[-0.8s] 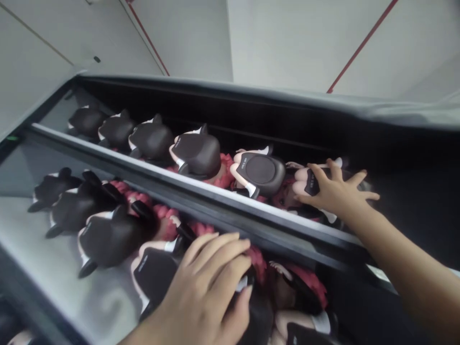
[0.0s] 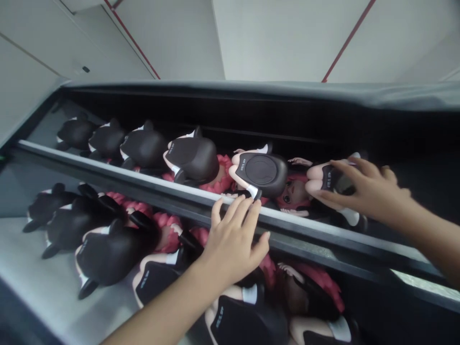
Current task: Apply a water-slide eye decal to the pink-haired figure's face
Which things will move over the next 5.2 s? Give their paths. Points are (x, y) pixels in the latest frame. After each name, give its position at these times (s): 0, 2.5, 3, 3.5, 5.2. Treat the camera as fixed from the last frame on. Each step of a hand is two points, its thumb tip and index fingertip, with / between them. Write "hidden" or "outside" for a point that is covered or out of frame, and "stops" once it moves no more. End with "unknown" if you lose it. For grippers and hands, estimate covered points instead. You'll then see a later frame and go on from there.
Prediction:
pink-haired figure in black dress: (259, 172) (259, 172) (259, 172) (246, 175) hidden
left hand: (264, 231)/(260, 205) (223, 204)/(224, 196) (223, 204)/(223, 197) (217, 212)/(215, 196) (220, 221)/(226, 202)

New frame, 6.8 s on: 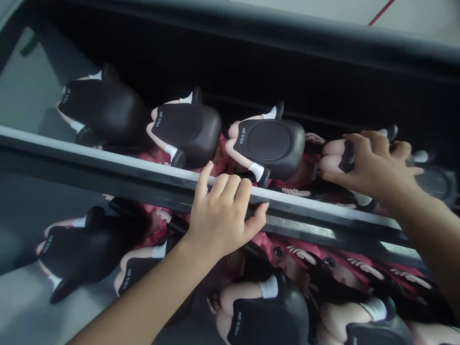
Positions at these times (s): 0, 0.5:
pink-haired figure in black dress: (346, 168) (337, 162)
right hand: (318, 165)/(342, 136) (313, 163)/(327, 135)

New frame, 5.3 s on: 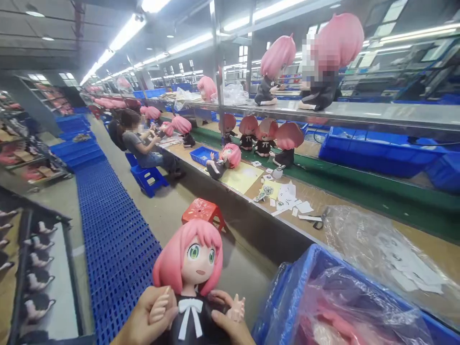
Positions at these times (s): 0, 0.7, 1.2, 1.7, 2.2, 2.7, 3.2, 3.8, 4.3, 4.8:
pink-haired figure in black dress: (193, 299) (230, 199) (246, 174) (248, 169) stops
white eyebrow decal strip: hidden hidden hidden hidden (274, 202) (277, 204) (285, 196) (280, 166) stops
left hand: (179, 303)/(165, 325) (222, 177)/(221, 184) (237, 161)/(235, 164) (240, 164)/(237, 158) (238, 166)/(237, 158) (241, 165)/(240, 156) (249, 163)/(247, 158) (279, 163)/(281, 160) (277, 157)/(282, 158) (280, 160)/(281, 161)
right hand: (215, 310)/(214, 296) (239, 197)/(241, 200) (252, 170)/(252, 173) (256, 175)/(260, 176) (275, 201)/(277, 205) (278, 202)/(280, 207) (288, 194)/(290, 200) (284, 167)/(286, 173) (286, 166)/(285, 171) (287, 167)/(287, 168)

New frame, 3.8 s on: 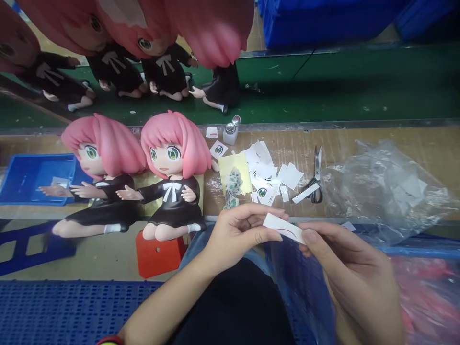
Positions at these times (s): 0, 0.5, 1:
white eyebrow decal strip: (283, 228) (308, 250) (307, 245)
left hand: (286, 241)/(285, 216) (290, 256)/(303, 234) (290, 229)/(294, 234)
right hand: (305, 233)/(301, 226) (322, 245)/(312, 242) (326, 249)/(321, 240)

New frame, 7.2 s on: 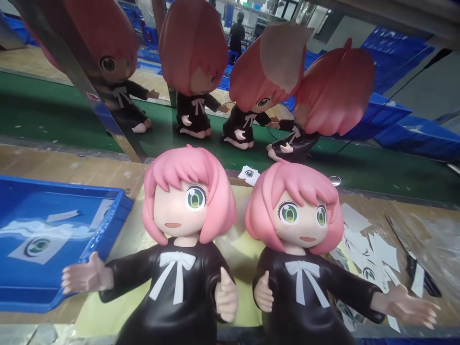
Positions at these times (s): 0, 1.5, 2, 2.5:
pink-haired figure in black dress: (298, 254) (298, 254) (298, 254) (312, 263)

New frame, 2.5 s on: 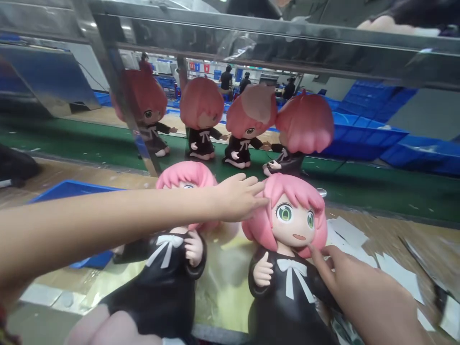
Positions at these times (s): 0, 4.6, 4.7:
left hand: (255, 213)/(265, 202) (84, 208)/(75, 217) (80, 210)/(70, 220)
right hand: (321, 252)/(327, 263) (87, 202)/(123, 203) (76, 202)/(108, 204)

